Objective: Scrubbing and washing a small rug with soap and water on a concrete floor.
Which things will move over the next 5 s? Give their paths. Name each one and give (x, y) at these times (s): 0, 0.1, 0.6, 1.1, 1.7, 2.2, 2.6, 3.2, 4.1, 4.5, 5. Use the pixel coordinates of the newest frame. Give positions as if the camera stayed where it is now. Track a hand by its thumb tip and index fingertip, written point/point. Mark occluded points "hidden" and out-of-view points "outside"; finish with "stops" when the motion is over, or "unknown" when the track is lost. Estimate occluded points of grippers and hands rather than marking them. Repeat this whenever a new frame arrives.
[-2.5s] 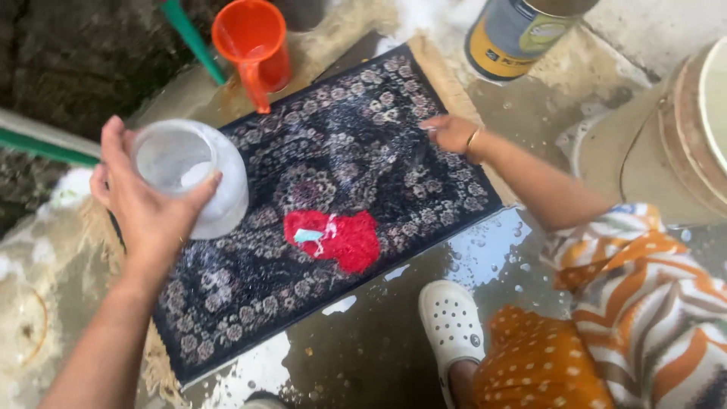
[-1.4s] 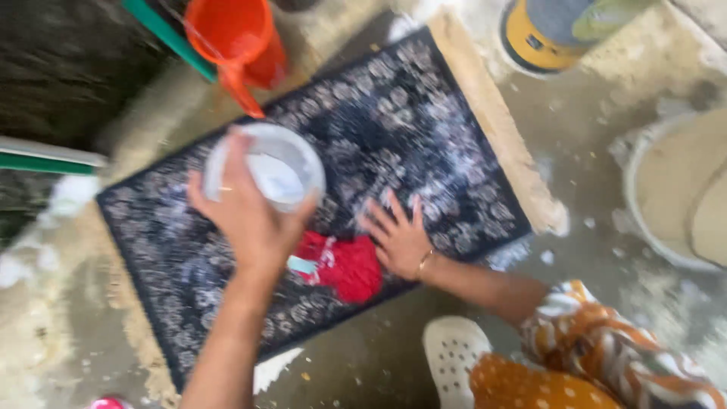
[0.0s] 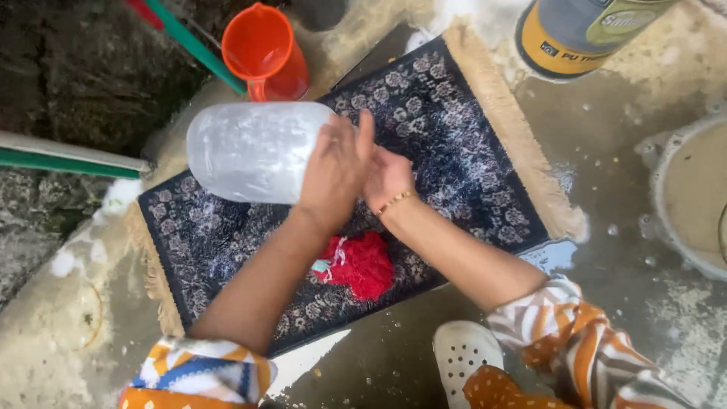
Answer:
translucent plastic detergent jar: (259, 152) (248, 159) (239, 185) (57, 346) (18, 379) (30, 382) outside stops
pink-red jar lid: (148, 403) (148, 403) (148, 403) (148, 403) (148, 403) (148, 403) (148, 403) outside outside outside outside
left hand: (355, 166)/(360, 116) (347, 167)/(352, 113) (317, 192)/(257, 120) (114, 296)/outside (45, 344)/outside (44, 360)/outside outside outside/(137, 399) outside outside (1, 381)/outside
right hand: (378, 149)/(358, 144) (372, 146)/(356, 144) (363, 131)/(344, 127) (279, 139)/(276, 171) (263, 346)/(255, 310) (252, 277)/(244, 246) (206, 371)/(188, 342) (217, 380)/(192, 357) (214, 378)/(190, 354) (208, 378)/(185, 354) (73, 393)/(32, 383)

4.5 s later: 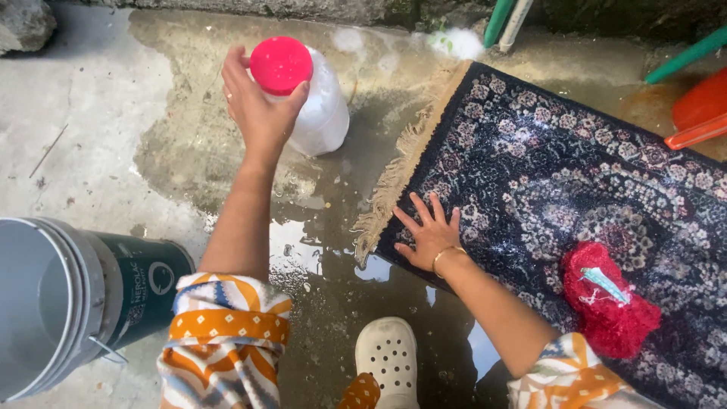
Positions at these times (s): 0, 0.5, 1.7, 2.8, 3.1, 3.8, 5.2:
translucent plastic detergent jar: (310, 105) (310, 105) (326, 117) (349, 115) (350, 113) (330, 120) (338, 124)
pink-red jar lid: (281, 65) (283, 56) (326, 77) (379, 103) (380, 103) (306, 82) (347, 86)
red mesh scrubber with blue soap: (608, 301) (608, 301) (608, 301) (608, 301) (608, 301) (608, 301) (614, 183)
left hand: (304, 82)/(245, 52) (310, 73)/(266, 44) (352, 126)/(286, 65) (374, 154)/(332, 72) (380, 154)/(338, 72) (347, 124)/(267, 104) (458, 288)/(466, 207)
right hand: (399, 248)/(396, 209) (347, 151)/(342, 109) (343, 109)/(320, 40) (407, 137)/(350, 92) (389, 136)/(367, 74) (523, 121)/(532, 118) (591, 165)/(601, 140)

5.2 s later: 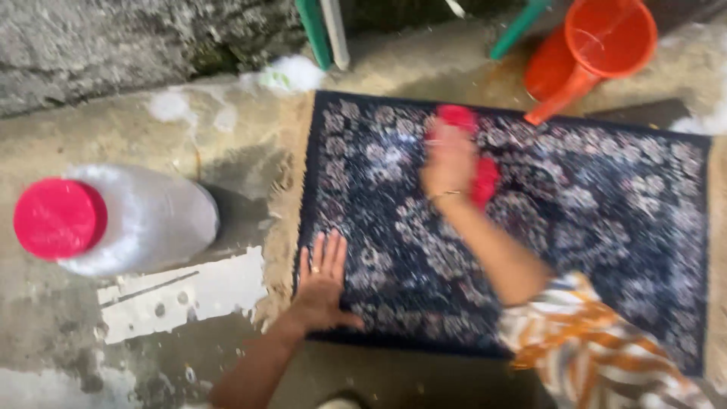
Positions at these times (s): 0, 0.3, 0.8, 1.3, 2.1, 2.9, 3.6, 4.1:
red mesh scrubber with blue soap: (468, 153) (365, 138) (540, 247) (409, 327) (367, 321) (327, 200) (623, 248) (725, 325)
left hand: (358, 328)/(336, 239) (352, 328)/(332, 238) (325, 304)/(318, 259) (298, 288)/(306, 263) (317, 288)/(326, 257) (346, 318)/(337, 250) (351, 306)/(332, 237) (538, 312)/(529, 236)
right hand: (439, 146)/(438, 119) (330, 152)/(320, 110) (512, 237)/(506, 223) (391, 341)/(375, 329) (362, 318)/(350, 309) (324, 213)/(300, 198) (560, 234)/(585, 234) (629, 327)/(617, 293)

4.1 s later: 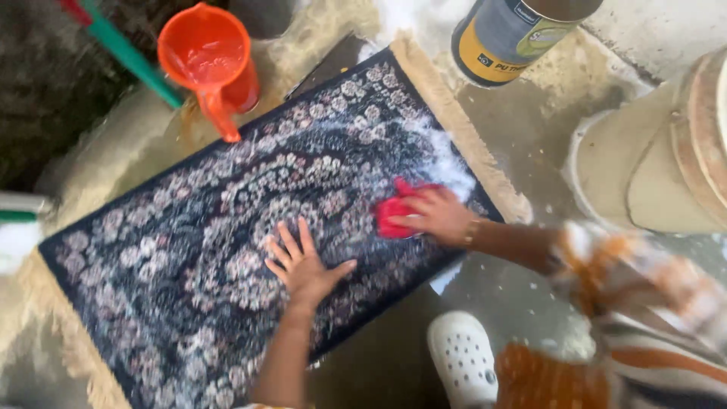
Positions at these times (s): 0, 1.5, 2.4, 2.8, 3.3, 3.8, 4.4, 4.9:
red mesh scrubber with blue soap: (407, 210) (369, 145) (598, 149) (598, 149) (598, 149) (386, 151) (250, 141) (306, 105)
orange plastic mug: (210, 60) (181, 80) (711, 60) outside outside (205, 124) (143, 51) (164, 78)
left hand: (355, 275)/(300, 223) (176, 103)/(189, 117) (680, 36)/(631, 49) outside (663, 53)/(619, 63) (181, 169)/(193, 176) (149, 94)/(169, 105) (232, 237)/(216, 235)
right hand: (424, 228)/(385, 216) (348, 172)/(328, 147) (689, 119)/(706, 102) (680, 157)/(692, 146) (663, 117)/(686, 103) (339, 203)/(335, 162) (250, 180)/(250, 175) (324, 138)/(313, 134)

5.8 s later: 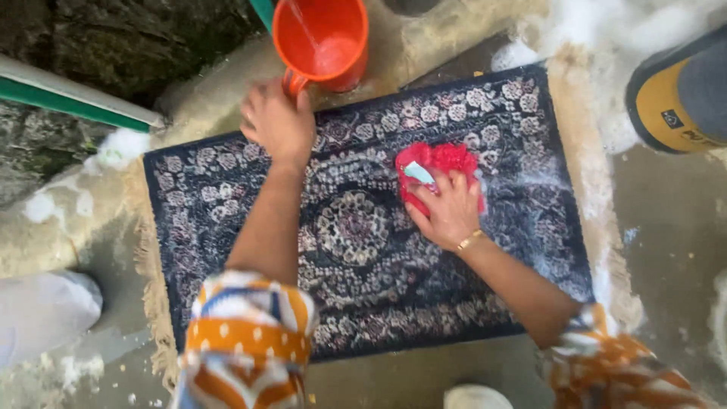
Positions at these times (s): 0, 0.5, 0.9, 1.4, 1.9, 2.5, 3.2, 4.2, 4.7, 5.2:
red mesh scrubber with blue soap: (438, 176) (306, 181) (545, 128) (538, 323) (547, 100) (506, 324) (263, 345) (225, 381) (155, 386) (167, 307)
left hand: (308, 103)/(283, 88) (326, 235)/(296, 219) (336, 233)/(302, 217) (449, 281)/(440, 244) (469, 261)/(460, 222) (396, 301)/(408, 264) (267, 324)/(268, 292) (164, 340)/(176, 319) (140, 333)/(148, 312) (123, 335)/(126, 314)
right hand: (412, 212)/(416, 194) (308, 207)/(293, 191) (532, 158)/(534, 127) (527, 344)/(511, 323) (542, 122)/(540, 95) (486, 315)/(488, 295) (290, 345)/(285, 333) (280, 365)/(267, 364) (210, 363)/(217, 355) (269, 270)/(262, 260)

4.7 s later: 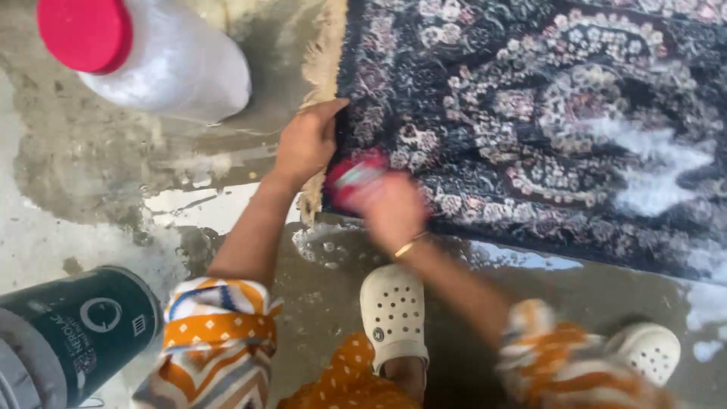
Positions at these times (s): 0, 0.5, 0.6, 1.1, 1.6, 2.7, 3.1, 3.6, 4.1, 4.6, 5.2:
red mesh scrubber with blue soap: (363, 184) (512, 84) (452, 127) outside (466, 63) outside (422, 130) (673, 174) (483, 192) (387, 207) (597, 121)
left hand: (326, 126)/(342, 105) (304, 121)/(316, 97) (317, 115)/(328, 90) (367, 119)/(347, 80) (381, 124)/(370, 87) (452, 134)/(422, 51) (401, 77)/(394, 53) (379, 106)/(376, 68) (353, 108)/(346, 71) (312, 110)/(317, 95) (295, 112)/(299, 107)
right hand: (373, 192)/(378, 187) (500, 112)/(500, 97) (449, 150)/(450, 145) outside (479, 89)/(466, 75) (711, 112)/outside (429, 140)/(418, 129) (628, 186)/(640, 177) (476, 205)/(471, 198) (373, 231)/(383, 222) (579, 141)/(583, 133)

